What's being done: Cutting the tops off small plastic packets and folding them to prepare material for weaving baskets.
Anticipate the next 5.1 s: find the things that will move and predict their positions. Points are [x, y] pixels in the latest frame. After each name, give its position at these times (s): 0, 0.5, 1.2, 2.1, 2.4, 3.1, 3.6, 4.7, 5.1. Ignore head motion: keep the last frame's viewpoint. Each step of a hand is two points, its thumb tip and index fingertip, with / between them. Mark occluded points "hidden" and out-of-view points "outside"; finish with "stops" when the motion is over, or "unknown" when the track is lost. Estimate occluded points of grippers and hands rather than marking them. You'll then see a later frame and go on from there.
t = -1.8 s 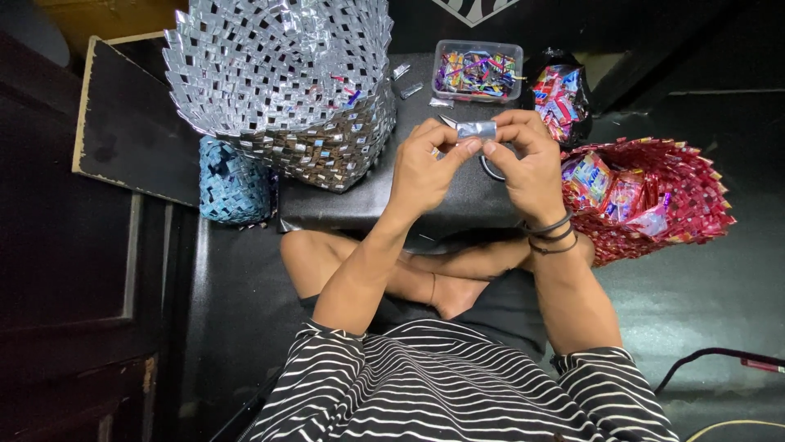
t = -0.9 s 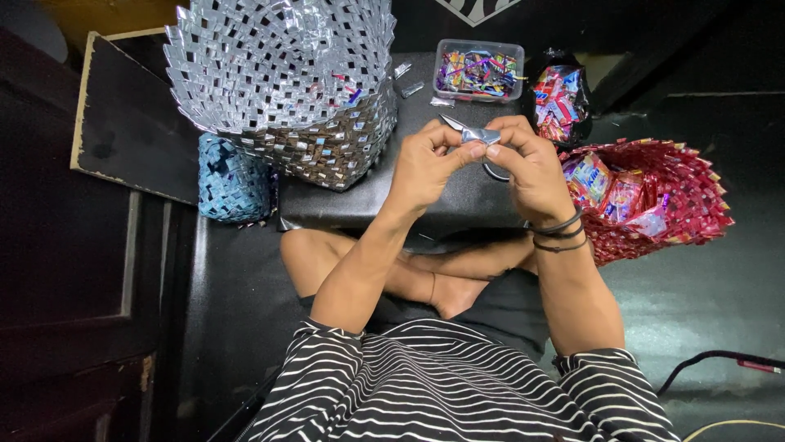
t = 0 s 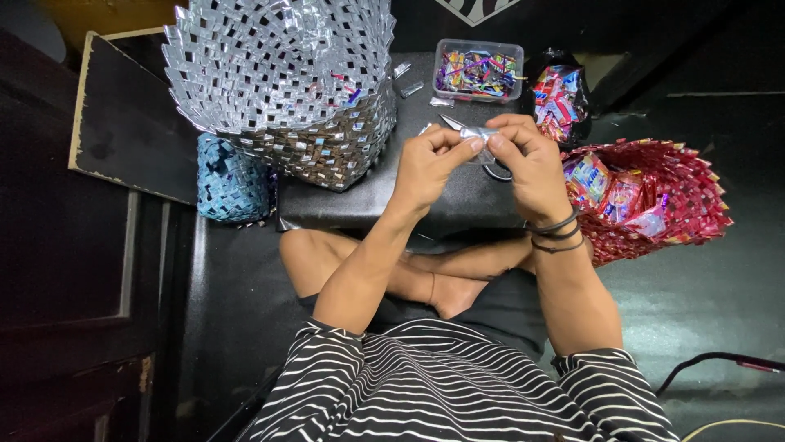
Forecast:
silver foil packet piece: [478, 135] [479, 135] [476, 129] [479, 127] [483, 128] [518, 171] [517, 183] [515, 162] [513, 184]
left hand: [482, 147]/[474, 150] [488, 148]/[479, 150] [480, 143]/[472, 141] [485, 144]/[475, 148] [481, 144]/[468, 170] [524, 197]/[513, 135] [524, 204]/[515, 169] [509, 178]/[504, 159] [490, 178]/[495, 180]
right hand: [490, 141]/[488, 151] [491, 142]/[491, 153] [489, 146]/[489, 150] [487, 145]/[490, 140] [486, 141]/[494, 132] [524, 170]/[530, 166] [522, 178]/[519, 174] [521, 149]/[520, 153] [532, 171]/[527, 177]

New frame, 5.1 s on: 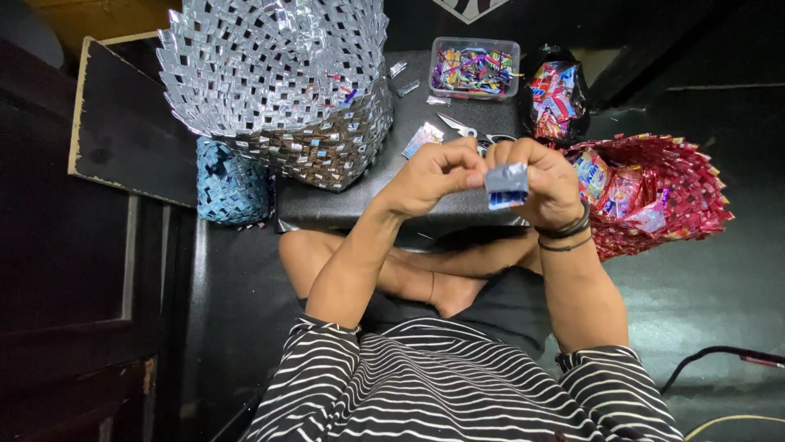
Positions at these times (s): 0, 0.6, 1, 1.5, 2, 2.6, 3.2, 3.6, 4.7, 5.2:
silver foil packet piece: [507, 185] [492, 161] [499, 148] [493, 199] [486, 184] [491, 191] [484, 166] [483, 180] [480, 186] [478, 171]
left hand: [484, 179]/[488, 181] [477, 157]/[488, 161] [491, 168]/[492, 155] [475, 183]/[476, 195] [471, 168]/[472, 181] [474, 191]/[467, 190] [477, 171]/[470, 171] [477, 193]/[459, 179] [464, 190]/[463, 182] [466, 171]/[464, 175]
right hand: [525, 172]/[521, 178] [505, 162]/[501, 171] [507, 143]/[502, 153] [516, 184]/[504, 198] [502, 183]/[497, 196] [507, 178]/[507, 192] [491, 169]/[491, 152] [492, 175]/[496, 179] [490, 178]/[494, 187] [485, 174]/[485, 152]

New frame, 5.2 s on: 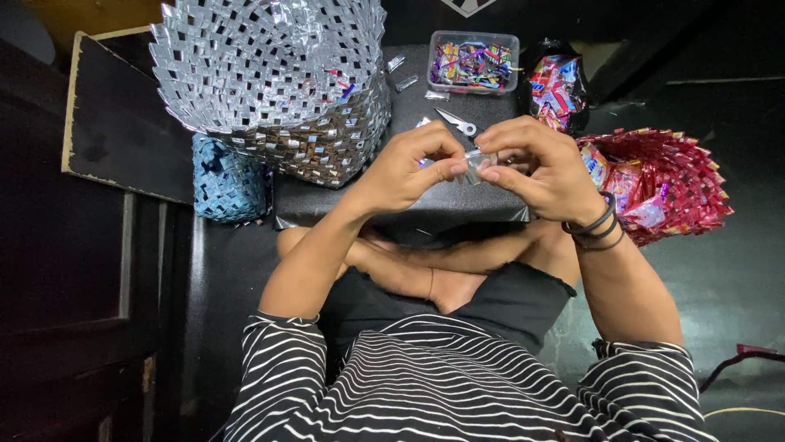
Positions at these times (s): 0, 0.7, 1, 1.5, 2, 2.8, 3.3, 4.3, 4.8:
silver foil packet piece: [477, 166] [475, 153] [470, 156] [463, 148] [463, 148] [464, 148] [466, 145] [471, 141] [467, 138]
left hand: [465, 166]/[463, 169] [465, 157]/[472, 142] [463, 152]/[466, 141] [463, 154]/[456, 122] [469, 156]/[470, 129] [468, 157]/[471, 133] [462, 149]/[463, 134] [463, 142]/[464, 130] [462, 138]/[460, 126]
right hand: [485, 168]/[484, 146] [483, 152]/[486, 146] [481, 150]/[487, 147] [473, 144]/[473, 133] [469, 144]/[473, 134] [473, 146]/[476, 140] [482, 150]/[484, 145] [475, 142]/[476, 126] [475, 138]/[478, 123]

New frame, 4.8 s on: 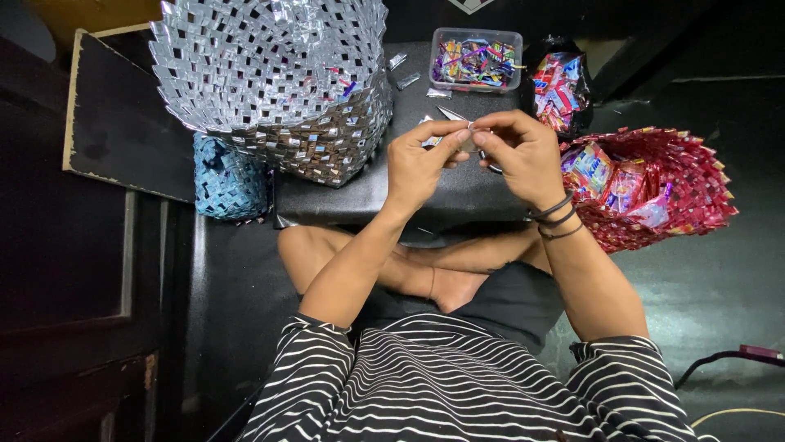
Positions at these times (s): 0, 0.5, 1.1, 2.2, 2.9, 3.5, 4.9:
left hand: [464, 136]/[463, 125] [459, 139]/[458, 128] [464, 141]/[462, 123] [466, 141]/[463, 130] [469, 143]/[464, 131] [469, 148]/[467, 136] [464, 143]/[462, 141]
right hand: [478, 136]/[481, 122] [484, 133]/[488, 122] [475, 133]/[479, 125] [474, 141]/[481, 125] [477, 140]/[480, 131] [475, 146]/[475, 139] [490, 133]/[487, 136]

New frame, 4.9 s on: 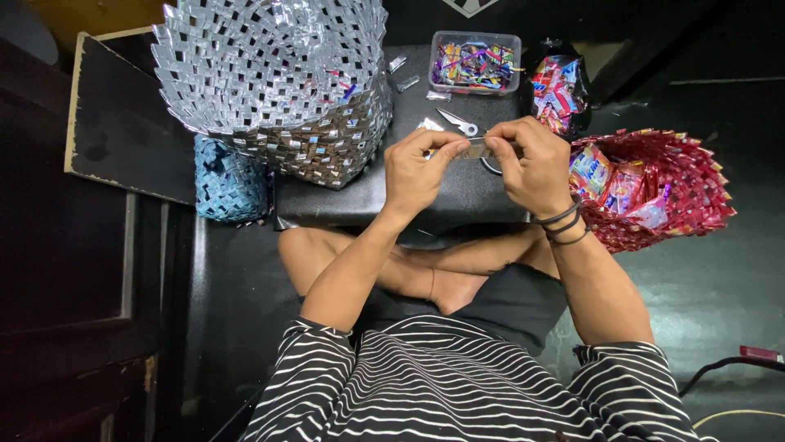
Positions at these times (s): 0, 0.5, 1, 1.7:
silver foil packet piece: [476, 147] [478, 140] [470, 142] [467, 127]
left hand: [465, 143]/[463, 141] [467, 139]/[465, 137] [461, 138]/[462, 137] [447, 132]/[452, 135]
right hand: [492, 133]/[488, 137] [489, 129]/[491, 134] [485, 136]/[479, 137] [480, 128]/[484, 103]

